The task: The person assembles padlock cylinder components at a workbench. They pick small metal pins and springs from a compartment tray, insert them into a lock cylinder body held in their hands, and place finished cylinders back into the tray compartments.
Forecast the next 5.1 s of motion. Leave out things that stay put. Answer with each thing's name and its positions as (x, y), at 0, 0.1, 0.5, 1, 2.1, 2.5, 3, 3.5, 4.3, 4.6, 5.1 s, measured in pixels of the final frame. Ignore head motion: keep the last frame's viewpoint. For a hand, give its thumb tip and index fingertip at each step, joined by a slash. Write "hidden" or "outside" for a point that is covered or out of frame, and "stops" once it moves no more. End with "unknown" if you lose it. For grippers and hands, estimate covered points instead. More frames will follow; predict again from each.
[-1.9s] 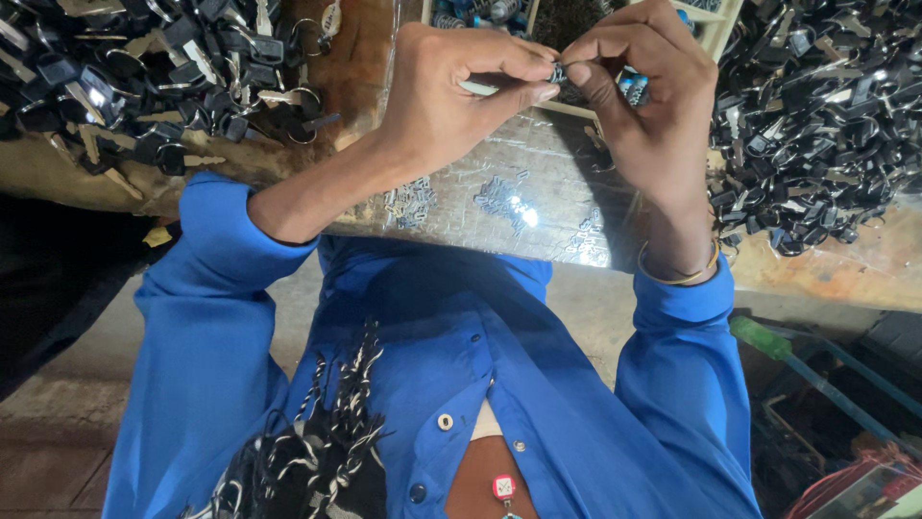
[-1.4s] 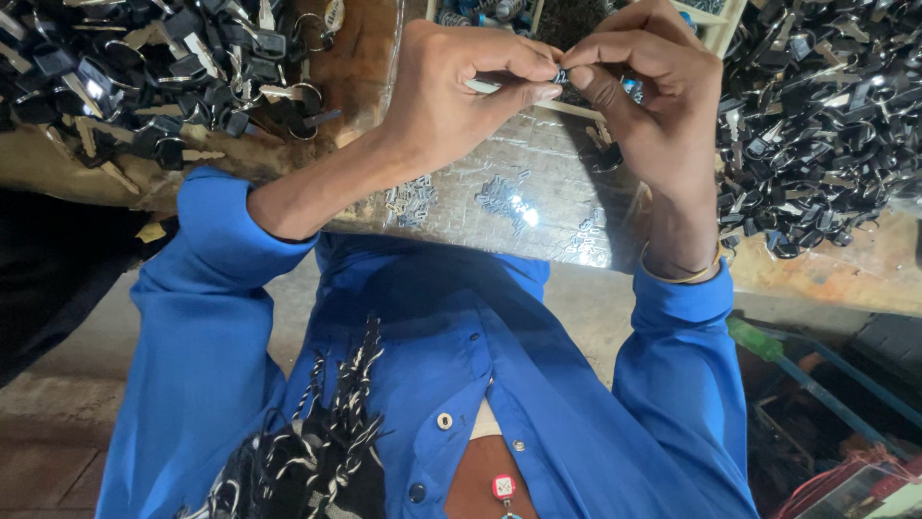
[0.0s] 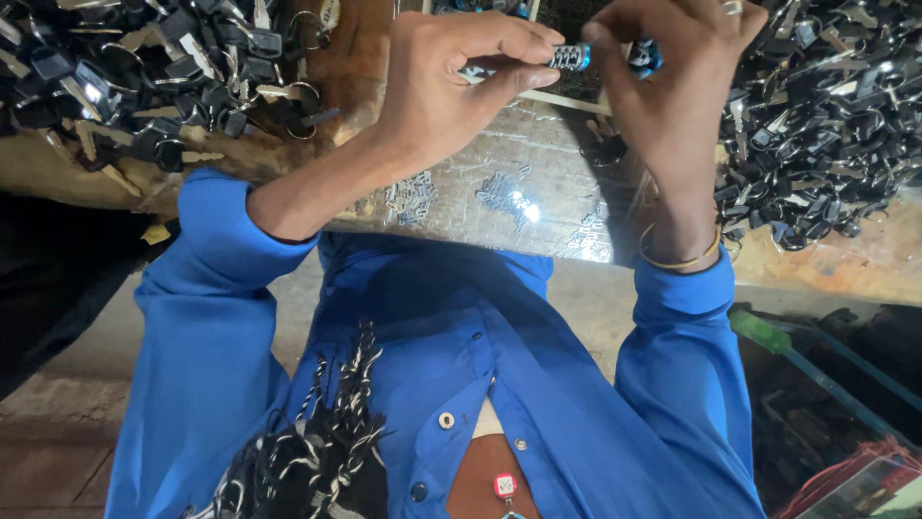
blue-capped lock cylinder: (569, 58) (569, 56) (569, 55) (562, 58) (564, 70) (520, 167) (479, 259) (471, 275) (460, 251) (457, 245) (443, 249)
bunch of black-headed keys: (608, 144) (608, 144) (608, 144) (608, 144) (608, 144) (603, 179) (593, 169) (581, 162) stops
left hand: (548, 67)/(547, 50) (547, 67)/(546, 51) (551, 68)/(549, 51) (549, 73)/(546, 56) (541, 87)/(537, 71) (523, 134)/(522, 110) (466, 267)/(456, 258) (462, 283)/(458, 267) (453, 262)/(447, 250) (451, 260)/(443, 245) (434, 263)/(430, 248)
right hand: (604, 46)/(605, 42) (604, 26)/(621, 31) (589, 44)/(590, 45) (582, 48)/(585, 46) (679, 70)/(689, 64) (590, 195)/(606, 185) (584, 202)/(598, 180) (546, 248)/(578, 256) (514, 271)/(517, 270) (488, 263)/(491, 256) (456, 260)/(479, 244)

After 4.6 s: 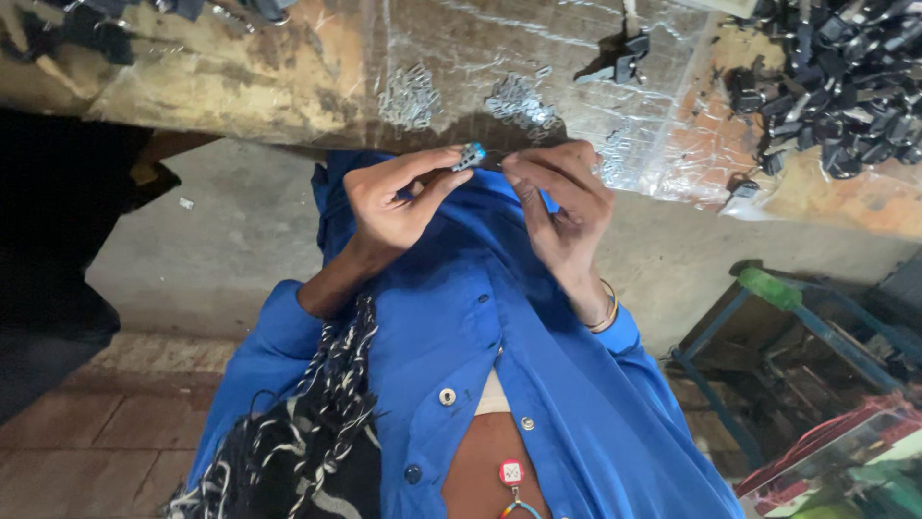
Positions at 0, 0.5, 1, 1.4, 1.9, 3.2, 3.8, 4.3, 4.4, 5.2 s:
blue-capped lock cylinder: (468, 156) (451, 160) (379, 149) (461, 169) (474, 170) (488, 168) (482, 170) (479, 178) (476, 173) (488, 183)
left hand: (460, 176)/(451, 154) (439, 180)/(434, 159) (372, 169)/(363, 153) (443, 187)/(439, 166) (462, 190)/(458, 171) (476, 185)/(469, 167) (466, 188)/(463, 170) (462, 195)/(461, 172) (460, 191)/(459, 170) (470, 200)/(470, 185)
right hand: (508, 177)/(512, 165) (467, 172)/(498, 150) (420, 175)/(418, 141) (504, 168)/(514, 163) (487, 183)/(504, 178) (536, 200)/(546, 203) (489, 185)/(538, 159) (514, 197)/(522, 183) (510, 189)/(518, 188) (495, 193)/(516, 167)

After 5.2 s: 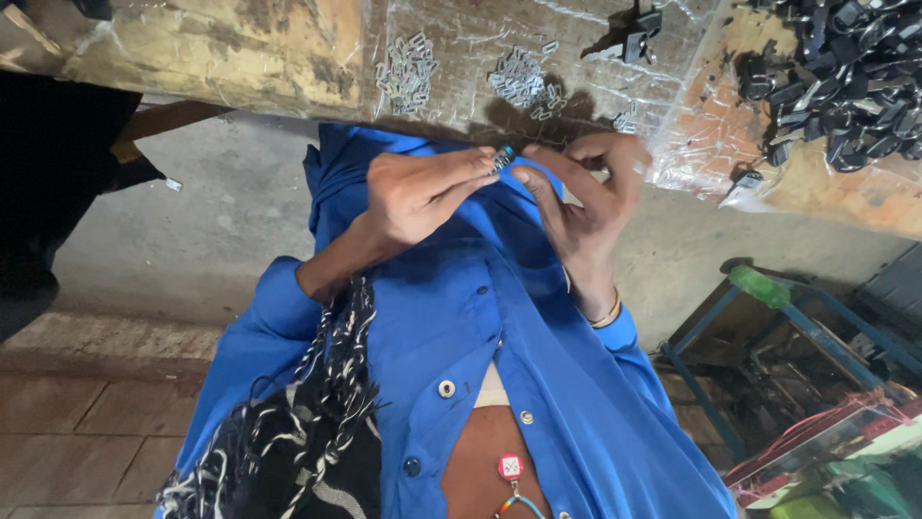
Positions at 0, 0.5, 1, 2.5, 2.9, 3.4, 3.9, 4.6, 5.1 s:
blue-capped lock cylinder: (501, 159) (482, 133) (476, 134) (406, 135) (475, 140) (492, 137) (498, 148) (506, 175) (509, 175)
left hand: (482, 176)/(483, 160) (467, 154)/(462, 130) (462, 155)/(459, 130) (398, 155)/(387, 137) (465, 157)/(460, 133) (470, 157)/(473, 128) (474, 167)/(479, 146) (490, 179)/(493, 160) (489, 183)/(500, 163)
right hand: (508, 169)/(532, 142) (529, 146)/(536, 143) (511, 153)/(517, 148) (463, 121)/(452, 84) (531, 130)/(534, 114) (503, 151)/(518, 128) (492, 173)/(511, 134) (500, 194)/(513, 164) (511, 188)/(521, 161)

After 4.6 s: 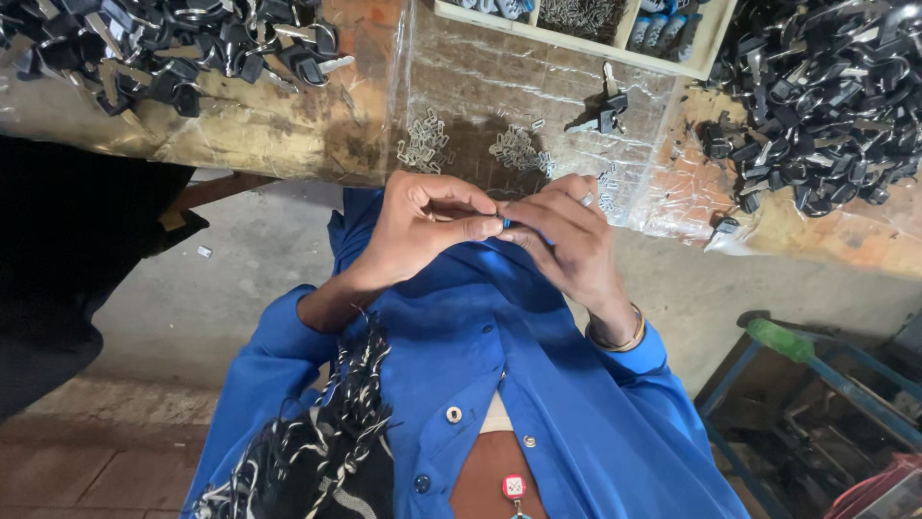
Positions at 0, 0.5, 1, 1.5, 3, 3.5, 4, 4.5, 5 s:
blue-capped lock cylinder: (503, 221) (506, 220) (506, 224) (508, 212) (501, 205) (555, 303) hidden hidden hidden
bunch of black-headed keys: (608, 110) (608, 110) (608, 110) (608, 110) (560, 209) (661, 210) (750, 211) hidden hidden
bunch of black-headed keys: hidden hidden hidden hidden hidden hidden hidden (775, 178) (638, 99)
left hand: (489, 224)/(491, 209) (489, 228)/(498, 211) (500, 227)/(470, 218) (497, 208)/(442, 201) (489, 202)/(437, 197) (496, 294)/(466, 268) (484, 250)/(482, 231) (521, 158)/(519, 146) (651, 14)/(682, 0)
right hand: (499, 237)/(508, 210) (508, 232)/(515, 208) (508, 240)/(511, 213) (505, 226)/(515, 196) (563, 218)/(565, 201) (595, 229)/(581, 198) (742, 212)/(776, 182) (778, 144)/(784, 160) (656, 112)/(677, 111)

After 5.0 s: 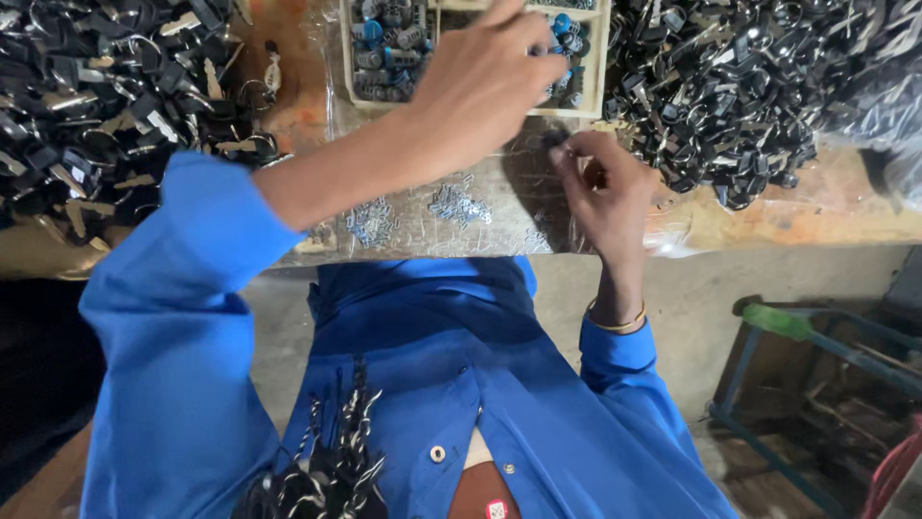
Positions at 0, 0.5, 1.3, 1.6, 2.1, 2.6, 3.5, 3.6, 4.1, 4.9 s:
blue-capped lock cylinder: hidden hidden (518, 37) (447, 34) outside outside outside stops
left hand: (528, 84)/(549, 71) (592, 84)/(596, 89) (509, 40)/(507, 19) (444, 50)/(446, 12) (433, 6)/outside (444, 15)/outside (450, 17)/outside stops
right hand: (558, 157)/(574, 154) (550, 157)/(557, 137) (522, 109)/(526, 92) (493, 53)/(495, 41) (480, 5)/outside outside outside (466, 2)/outside (464, 2)/outside (470, 9)/outside

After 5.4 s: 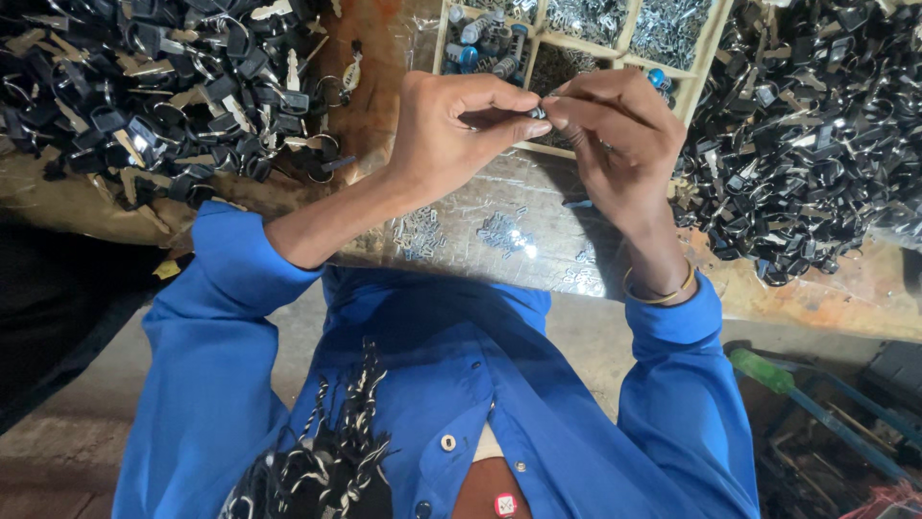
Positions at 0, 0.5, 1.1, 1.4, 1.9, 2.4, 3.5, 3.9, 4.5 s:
blue-capped lock cylinder: (539, 112) (538, 114) (548, 110) (551, 106) (544, 115) (553, 110) (549, 107) (556, 106) (556, 113)
right hand: (553, 113)/(555, 103) (551, 119)/(556, 107) (568, 116)/(571, 93) (577, 111)/(585, 102) (556, 114)/(558, 108) (581, 96)/(590, 85) (568, 103)/(570, 94) (592, 97)/(587, 79) (576, 101)/(580, 94)

